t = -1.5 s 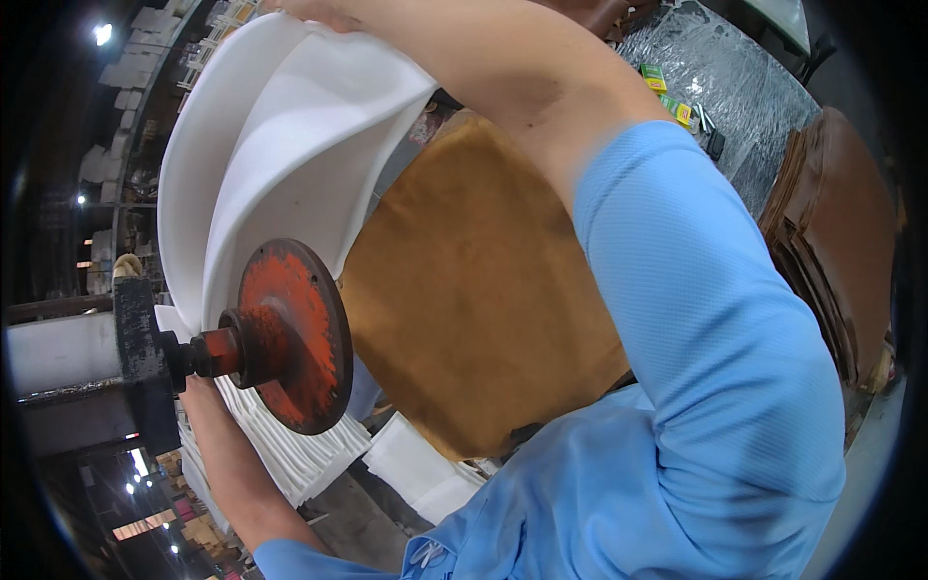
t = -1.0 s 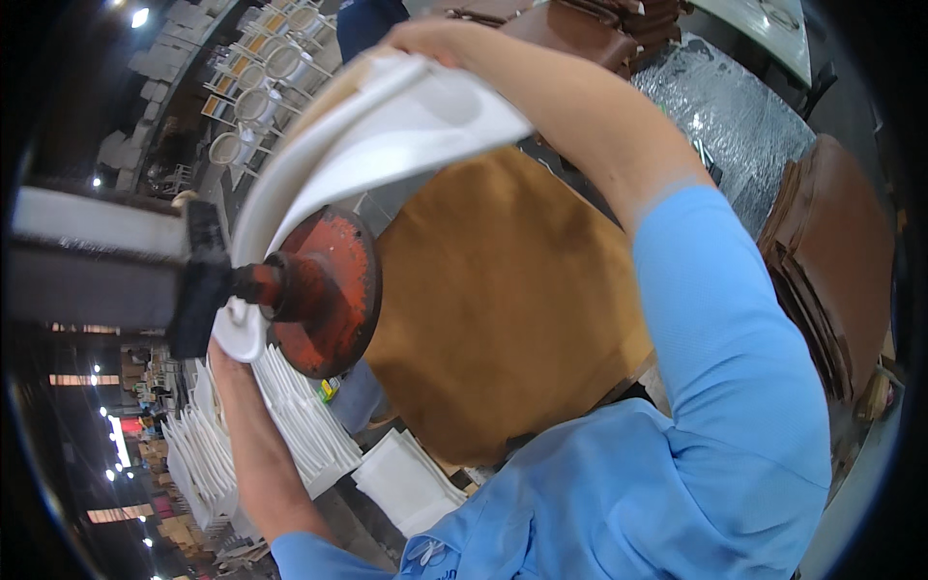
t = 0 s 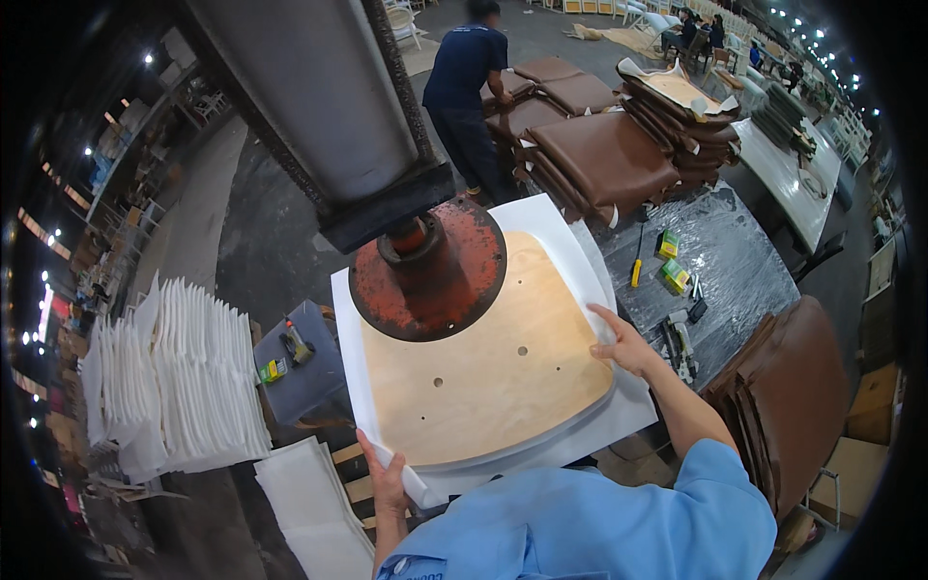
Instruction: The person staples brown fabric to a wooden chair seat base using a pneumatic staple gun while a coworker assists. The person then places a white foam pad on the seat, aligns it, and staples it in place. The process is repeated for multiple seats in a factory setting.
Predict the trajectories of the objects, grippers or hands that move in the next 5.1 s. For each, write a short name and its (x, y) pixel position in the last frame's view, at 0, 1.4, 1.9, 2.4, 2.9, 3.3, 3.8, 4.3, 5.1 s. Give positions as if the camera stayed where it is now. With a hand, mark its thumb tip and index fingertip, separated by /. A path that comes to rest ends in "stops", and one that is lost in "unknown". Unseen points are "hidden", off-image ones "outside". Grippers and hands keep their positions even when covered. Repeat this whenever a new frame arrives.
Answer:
brown leather cover sheet with tan backing: (493, 350) (493, 350) (544, 364) (589, 376) (628, 386) hidden hidden hidden hidden
left hand: (403, 454)/(360, 427) (448, 466)/(407, 456) (396, 452)/(395, 444) (387, 446)/(382, 434) (387, 450)/(377, 437) (370, 435)/(369, 424) (352, 284)/(359, 283) (344, 272)/(349, 271) (384, 480)/(389, 470)
right hand: (590, 352)/(588, 308) (617, 370)/(616, 350) (624, 364)/(621, 352) (627, 368)/(627, 358) (577, 385)/(594, 366) (621, 336)/(621, 328) (540, 230)/(537, 233) (521, 228)/(520, 214) (647, 395)/(641, 389)

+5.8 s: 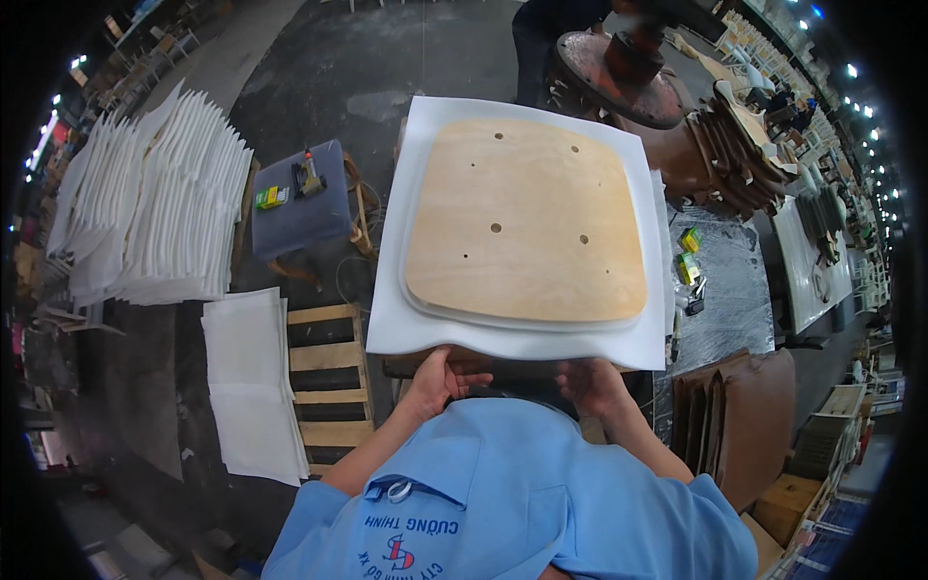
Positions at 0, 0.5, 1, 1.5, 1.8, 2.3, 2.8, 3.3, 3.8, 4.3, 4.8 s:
brown leather cover sheet with tan backing: (500, 371) (476, 350) (479, 357) (465, 361) (439, 368) (472, 373) hidden hidden hidden hidden hidden
left hand: (448, 336)/(476, 346) (461, 329)/(476, 335) (426, 326)/(429, 324) (417, 325)/(414, 318) (398, 323)/(398, 317) (376, 321)/(392, 314) (431, 337)/(442, 333) (392, 305)/(397, 302) (388, 295)/(388, 292) (386, 304)/(382, 300) (389, 299)/(392, 300)
right hand: (579, 351)/(562, 357) (508, 330)/(476, 290) (506, 314)/(473, 294) (507, 331)/(480, 305) (520, 343)/(502, 300) (655, 326)/(648, 323) (633, 331)/(628, 327) (623, 317)/(621, 308) (631, 297)/(632, 294) (633, 287)/(630, 279) (632, 276)/(631, 275)

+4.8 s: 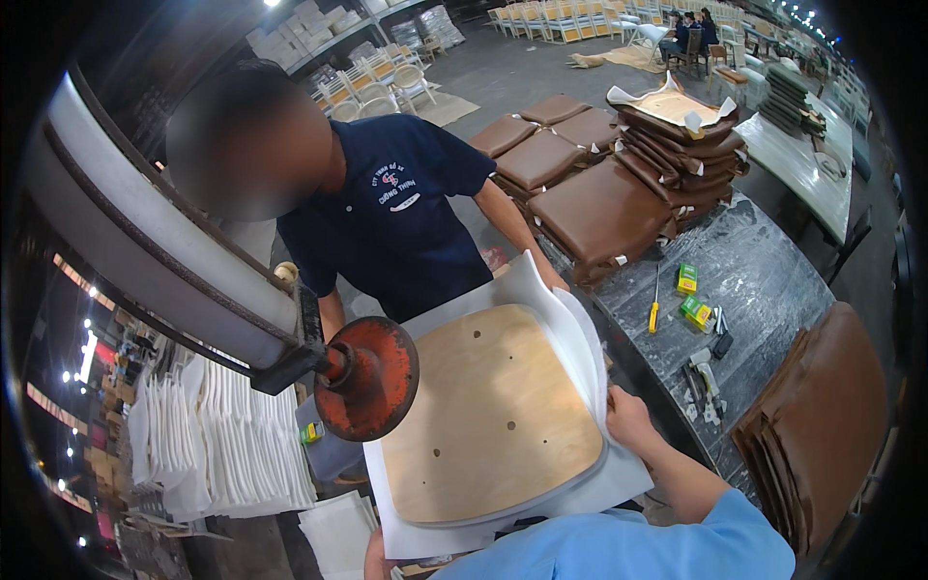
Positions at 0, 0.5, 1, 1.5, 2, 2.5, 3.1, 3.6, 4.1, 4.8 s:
wooden seat board with white foam pad: (483, 418) (479, 418) (483, 419) (471, 432) (459, 441) (465, 438) (471, 420) (472, 424) (472, 419) (479, 424)
brown leather cover sheet with tan backing: hidden hidden (530, 530) (540, 531) (522, 525) (500, 546) (510, 539) (467, 551) (467, 549) hidden
left hand: (397, 515)/(406, 511) (454, 529)/(471, 522) (463, 521)/(480, 516) (482, 521)/(507, 520) (492, 520)/(513, 521) (417, 545)/(429, 537) (396, 493)/(401, 496) (396, 498)/(407, 501) (401, 502)/(411, 503) (389, 496)/(393, 498)
right hand: (605, 406)/(608, 400) (611, 479)/(596, 490) (605, 471)/(593, 489) (576, 513)/(573, 507) (527, 502)/(511, 498) (566, 422)/(560, 410) (610, 401)/(609, 396) (620, 403)/(622, 396) (618, 400)/(624, 390) (611, 390)/(609, 387)

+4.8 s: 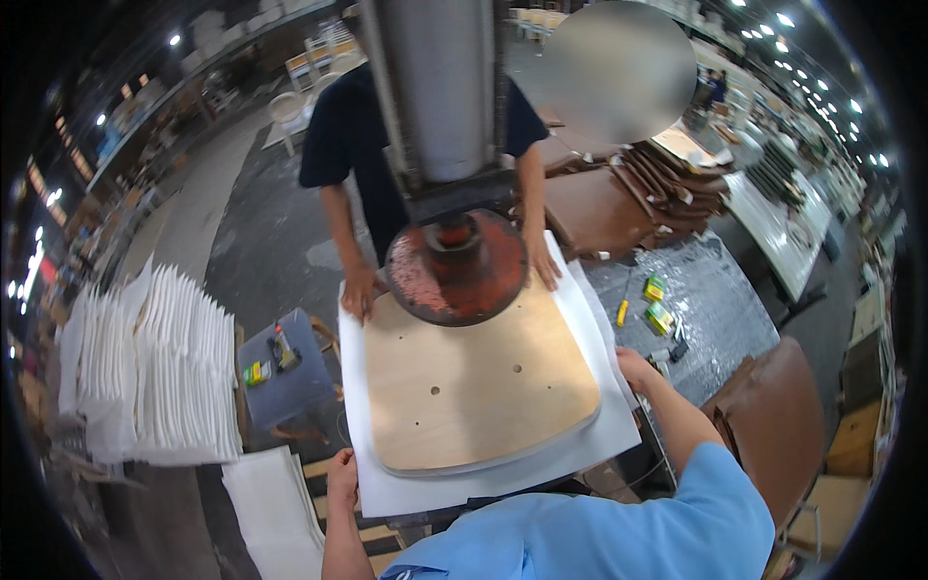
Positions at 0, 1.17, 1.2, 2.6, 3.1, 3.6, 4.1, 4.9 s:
brown leather cover sheet with tan backing: hidden hidden hidden hidden hidden (595, 359) (433, 486) (481, 480)
left hand: (361, 444)/(364, 447) (350, 432)/(354, 434) (351, 432)/(355, 433) (362, 459)/(368, 463) (360, 446)/(370, 450) (364, 445)/(376, 451) (376, 489)/(379, 484) (445, 478)/(468, 490)
right hand: (597, 358)/(592, 357) (589, 364)/(591, 368) (591, 363)/(592, 368) (597, 382)/(593, 382) (598, 380)/(595, 381) (596, 374)/(595, 382) (620, 400)/(615, 406) (516, 454)/(510, 468)

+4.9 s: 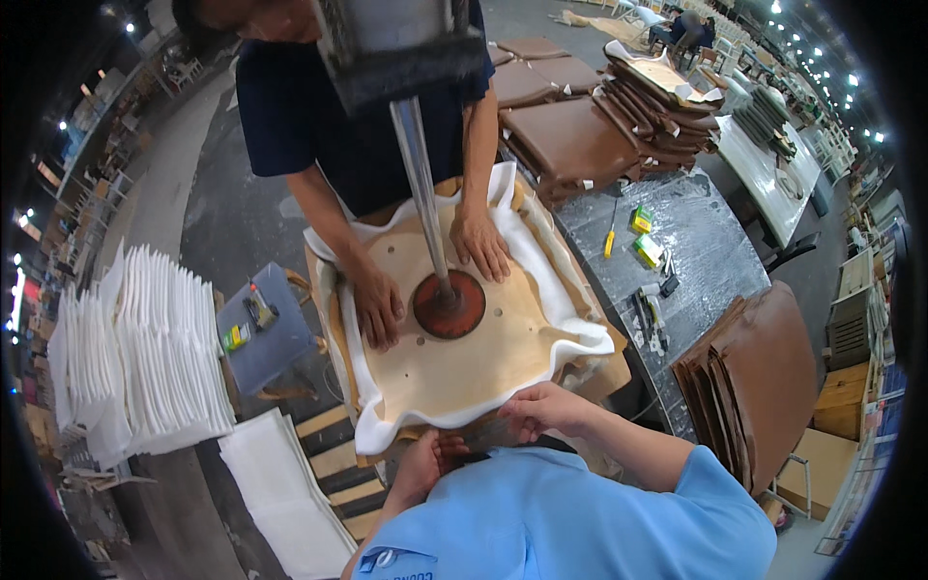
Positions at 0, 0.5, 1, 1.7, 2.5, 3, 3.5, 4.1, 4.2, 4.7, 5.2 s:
brown leather cover sheet with tan backing: (471, 426) (456, 428) (456, 428) (456, 428) (461, 427) (485, 409) (490, 417) (473, 418) stops
left hand: (433, 425)/(458, 436) (444, 360)/(437, 358) (438, 361)/(434, 348) (449, 449)/(462, 451) (496, 398)/(513, 401) (519, 373)/(540, 381) (524, 381)/(538, 408) (422, 421)/(444, 432) (422, 421)/(437, 429) (417, 413)/(441, 438) (412, 420)/(435, 440)
right hand: (507, 397)/(501, 412) (489, 330)/(483, 297) (491, 333)/(499, 296) (581, 374)/(572, 379) (533, 363)/(527, 402) (544, 358)/(527, 376) (570, 393)/(554, 374) (527, 391)/(518, 422) (513, 387)/(499, 416) (505, 394)/(505, 418) (506, 397)/(508, 424)

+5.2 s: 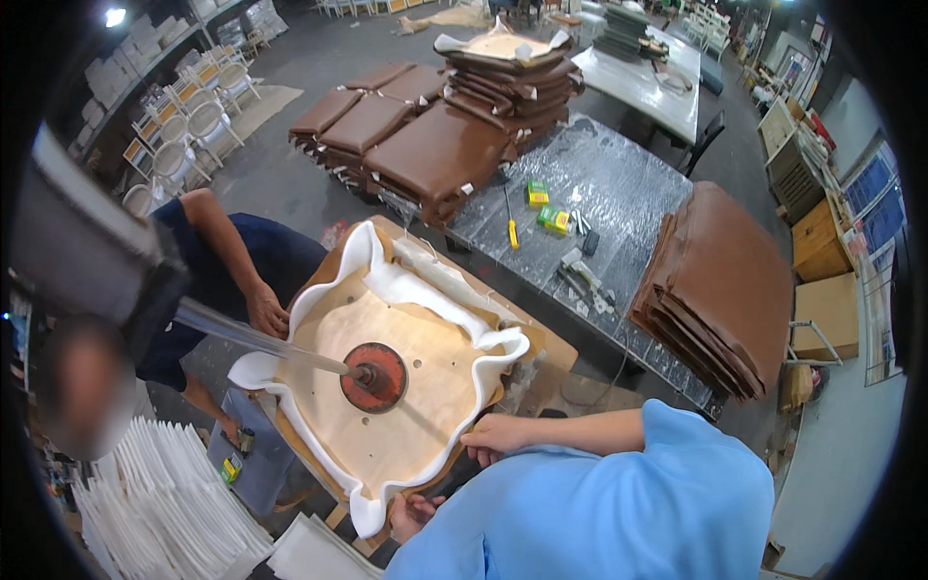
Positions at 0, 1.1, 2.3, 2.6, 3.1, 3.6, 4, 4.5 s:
brown leather cover sheet with tan backing: (442, 471) (346, 263) (464, 448) (464, 448) (464, 448) (437, 470) (440, 457) (440, 458)
gray pneumatic staple gun: (583, 280) (572, 288) (549, 374) (541, 363) (597, 356) (556, 389) (543, 381) (541, 385)
left hand: (395, 490)/(424, 498) (488, 411)/(472, 403) (566, 412)/(562, 385) (574, 412)/(540, 376) (583, 407)/(563, 370) (495, 413)/(485, 397) (489, 390)/(483, 389) (489, 396)/(476, 389)
right hand: (462, 439)/(478, 459) (575, 287)/(581, 275) (559, 311)/(533, 342) (558, 310)/(526, 338) (601, 354)/(584, 347) (550, 414)/(543, 376) (532, 399)/(523, 369) (529, 401)/(518, 368)

